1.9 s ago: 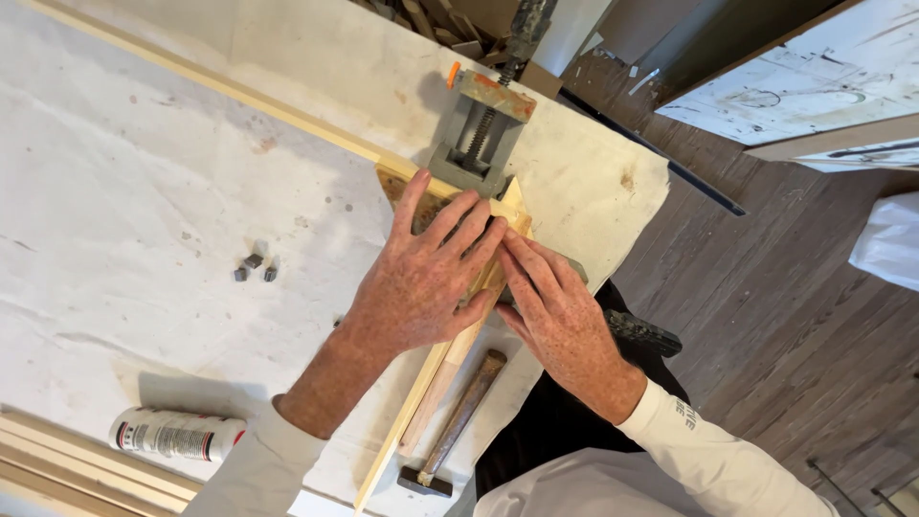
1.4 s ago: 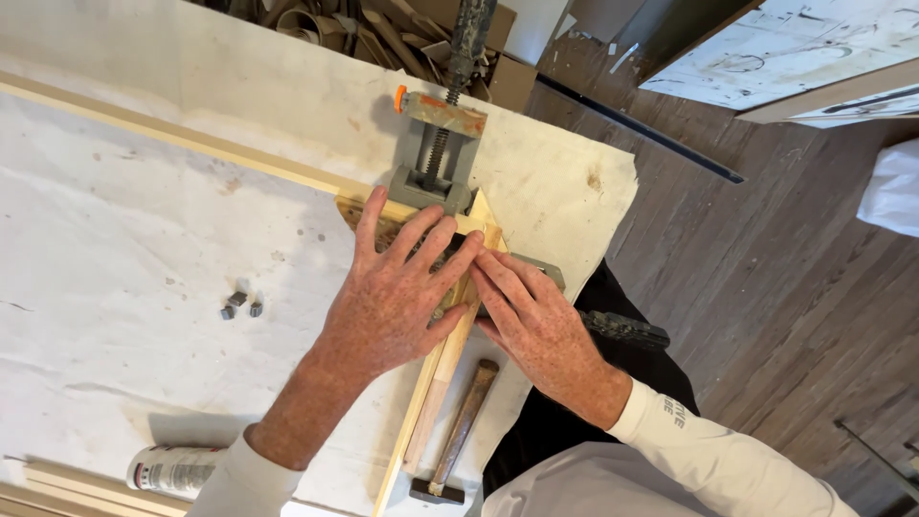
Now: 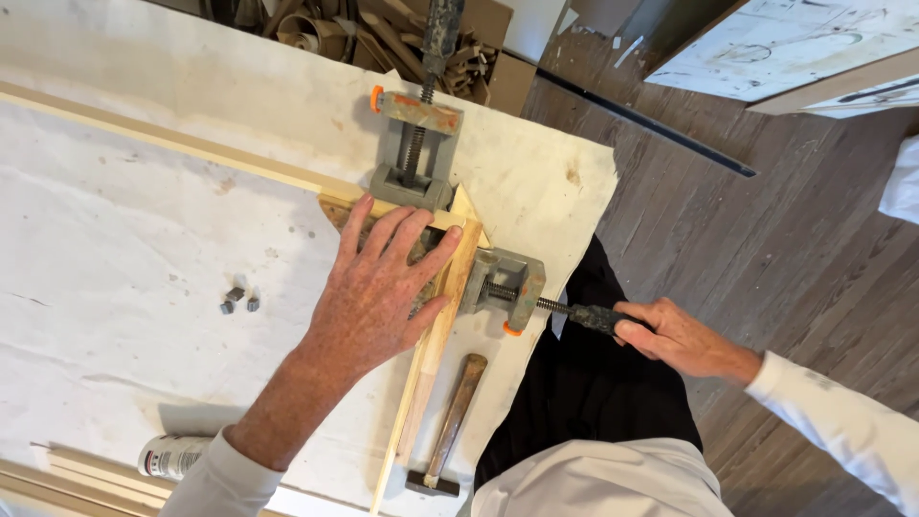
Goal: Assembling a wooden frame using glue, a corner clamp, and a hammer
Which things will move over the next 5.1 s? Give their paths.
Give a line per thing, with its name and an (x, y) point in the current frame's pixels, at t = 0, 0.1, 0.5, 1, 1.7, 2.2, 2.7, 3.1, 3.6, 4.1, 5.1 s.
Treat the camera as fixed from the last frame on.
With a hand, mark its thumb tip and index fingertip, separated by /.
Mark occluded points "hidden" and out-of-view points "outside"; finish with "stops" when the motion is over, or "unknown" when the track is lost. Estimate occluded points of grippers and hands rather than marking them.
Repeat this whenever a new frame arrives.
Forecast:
black clamp screw handle: (606, 320) (606, 321) (588, 315) (611, 327) stops
short mitred pale wood strip: (414, 373) (413, 373) (405, 379) (403, 377) (409, 377) (407, 378) (410, 366) (396, 411) (431, 320) (424, 334) (429, 325)
left hand: (445, 300)/(455, 234) (442, 299)/(455, 235) (450, 303)/(453, 229) (445, 291)/(445, 236) (449, 291)/(440, 225) (441, 292)/(441, 222) (406, 323)/(332, 277) (432, 321)/(372, 295) (455, 309)/(428, 294) (449, 313)/(392, 301) (449, 312)/(400, 297)
right hand: (619, 326)/(631, 349) (615, 326)/(636, 353) (564, 317)/(610, 335) (565, 294)/(574, 281) (423, 305)/(492, 206) (432, 303)/(488, 205) (452, 328)/(442, 215) (466, 330)/(376, 301) (474, 272)/(473, 211) (456, 290)/(452, 219) (630, 196)/(551, 223)

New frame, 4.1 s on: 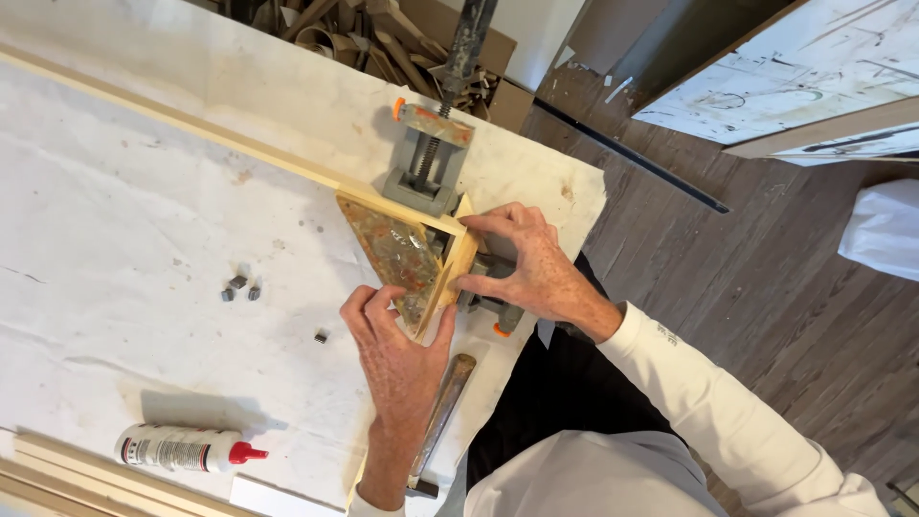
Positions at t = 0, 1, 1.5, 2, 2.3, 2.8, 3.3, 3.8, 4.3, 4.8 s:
black clamp screw handle: (594, 333) (594, 333) (594, 333) (594, 333) (597, 324) (601, 312) (597, 308) (585, 335) stops
black clamp screw handle: (468, 40) (468, 40) (468, 40) (468, 40) (468, 40) (489, 22) (476, 33) (459, 38) stops
small metal V-nail: hidden hidden hidden hidden hidden hidden hidden hidden (314, 400) (290, 477)
small metal V-nail: (320, 336) (320, 336) (320, 336) (320, 336) (320, 336) (320, 336) (320, 336) (320, 336) (317, 394) (299, 465)
short mitred pale wood strip: (418, 333) (423, 326) (404, 394) stops
left hand: (449, 309)/(398, 293) (448, 308)/(406, 290) outside/(327, 404) outside (420, 458)/(425, 440) (595, 272)/(615, 307) (593, 269)/(628, 303) (460, 442)/(482, 427) (315, 439)/(292, 433) (300, 477)/(286, 468)
right hand: (458, 287)/(458, 223) (617, 214)/(544, 236) (474, 511)/(447, 426) outside (497, 491)/(456, 455) (491, 46)/(503, 17) (481, 53)/(500, 24) (341, 341)/(309, 341) (330, 402)/(312, 394) (296, 485)/(281, 480)

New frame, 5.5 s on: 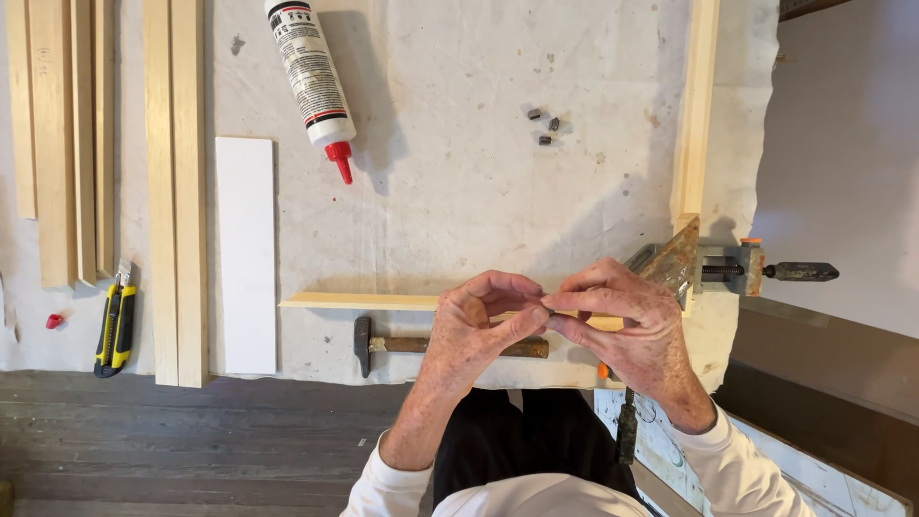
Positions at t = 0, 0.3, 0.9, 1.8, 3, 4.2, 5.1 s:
wooden-handled hammer: (422, 345) (422, 345) (422, 345) (422, 345) (792, 289) (701, 244) (695, 242)
small metal V-nail: (547, 307) (555, 313) (569, 322) (575, 332) hidden (688, 316) (683, 317)
small metal V-nail: (547, 307) (555, 313) (568, 322) (497, 203) stops
left hand: (551, 315)/(541, 292) (556, 322)/(546, 298) (561, 325)/(565, 306) (579, 333)/(586, 310) (676, 394)/(681, 396) (680, 316)/(689, 311) (676, 321)/(690, 313)
right hand: (543, 319)/(549, 302) (552, 322)/(557, 302) (575, 329)/(587, 314) (580, 341)/(574, 328) (789, 375)/(785, 339) (692, 315)/(709, 291) (686, 315)/(703, 287)

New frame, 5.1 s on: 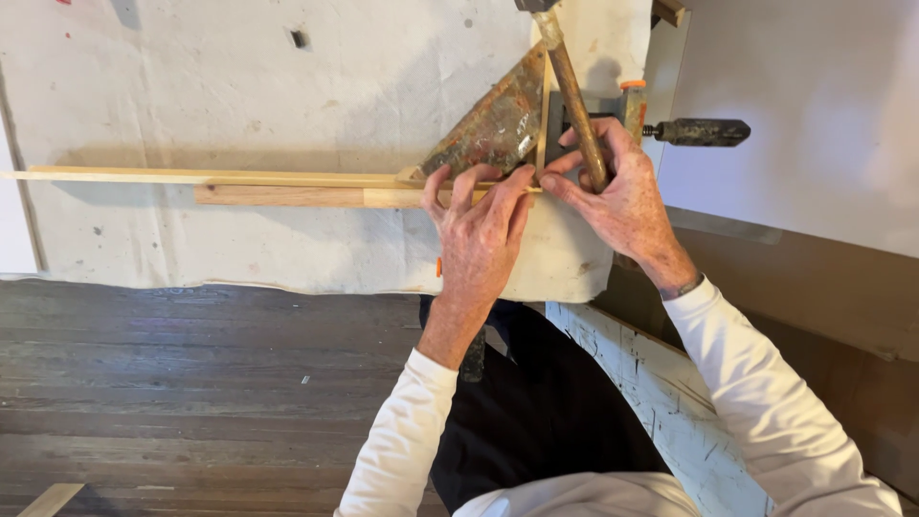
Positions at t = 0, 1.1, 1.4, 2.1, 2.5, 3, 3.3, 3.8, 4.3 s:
wooden-handled hammer: (569, 89) (571, 74) (582, 70) (585, 78) (604, 89) (658, 297) (656, 301) (614, 274) (608, 270)
left hand: (525, 190)/(531, 171) (533, 178)/(530, 180) (531, 178)/(530, 185) (529, 183)/(531, 193) stops
right hand: (542, 184)/(565, 144) (546, 189)/(568, 149) (560, 173)/(574, 144) (544, 179)/(569, 147) (566, 172)/(578, 147) (639, 340)/(636, 303) (648, 367)/(648, 315) (631, 361)/(632, 315) (627, 355)/(629, 314)

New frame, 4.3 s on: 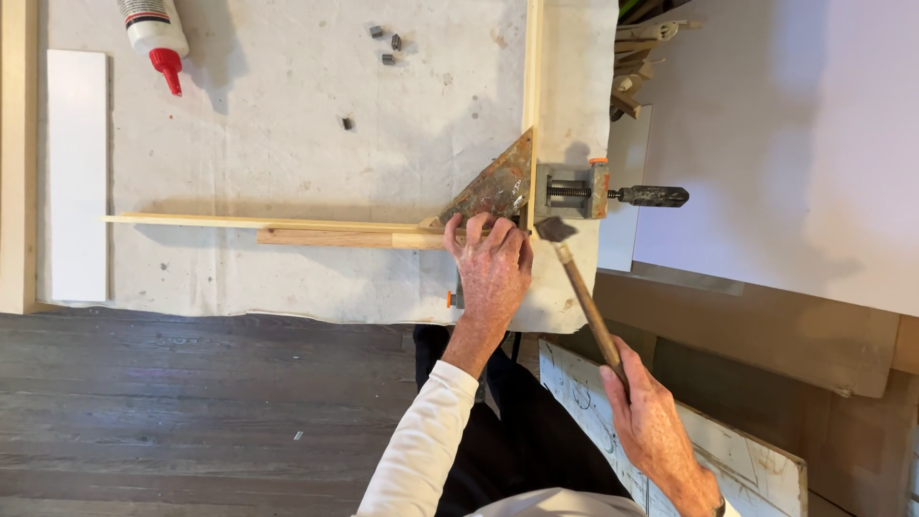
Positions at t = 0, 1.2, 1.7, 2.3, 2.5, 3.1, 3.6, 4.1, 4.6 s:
wooden-handled hammer: (584, 297) (625, 310) (620, 302) (579, 298) (639, 290) (575, 291) (654, 286) (580, 290) (651, 280)
left hand: (519, 235)/(519, 243) (523, 256)/(505, 175) (517, 253)/(504, 179) (518, 256)/(503, 177) (514, 250)/(504, 178) (516, 257)/(502, 176) (514, 254)/(502, 178) stops
right hand: (605, 373)/(606, 341) (640, 396)/(631, 386) (632, 385)/(626, 374) (604, 373)/(620, 378) (640, 379)/(638, 371) (605, 371)/(615, 367) (649, 374)/(646, 367) (609, 362)/(617, 358) (644, 365)/(648, 355)

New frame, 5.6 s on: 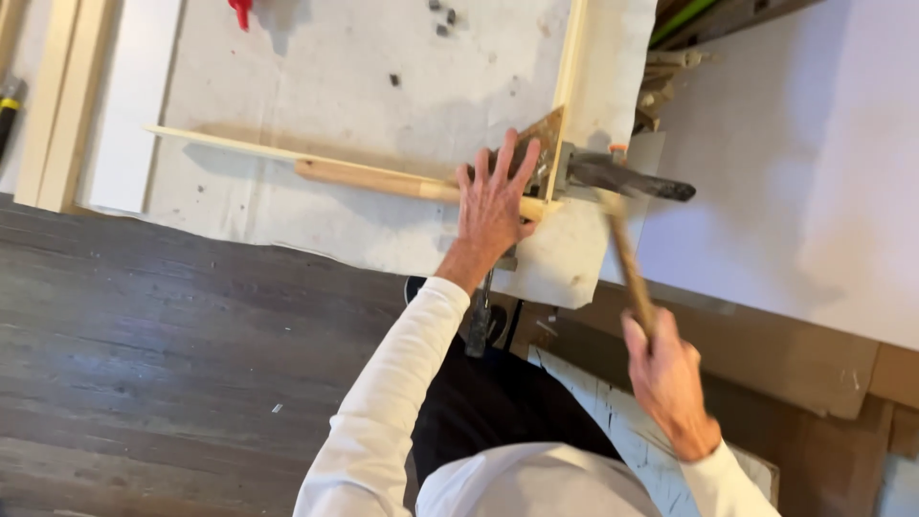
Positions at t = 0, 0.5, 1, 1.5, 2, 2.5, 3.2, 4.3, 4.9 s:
wooden-handled hammer: (625, 251) (650, 255) (671, 202) outside (391, 36) stops
black clamp screw handle: (666, 190) (666, 190) (666, 190) (666, 190) (666, 190) (657, 193) (651, 208) (674, 212) (672, 206)
left hand: (531, 227)/(533, 143) (532, 226)/(534, 144) (542, 235)/(554, 181) (523, 266)/(540, 237) (430, 311)/(407, 333) (506, 312)/(488, 335) (507, 325)/(488, 344) (497, 349)/(477, 339) (460, 331)/(499, 345)
right hand: (630, 323)/(633, 325) (630, 325)/(630, 320) (687, 275)/(663, 292) (456, 40)/(465, 25) (436, 62)/(424, 39) (628, 213)/(667, 205) (639, 209)/(650, 199) (703, 179)/(678, 224) (685, 220)/(680, 197)

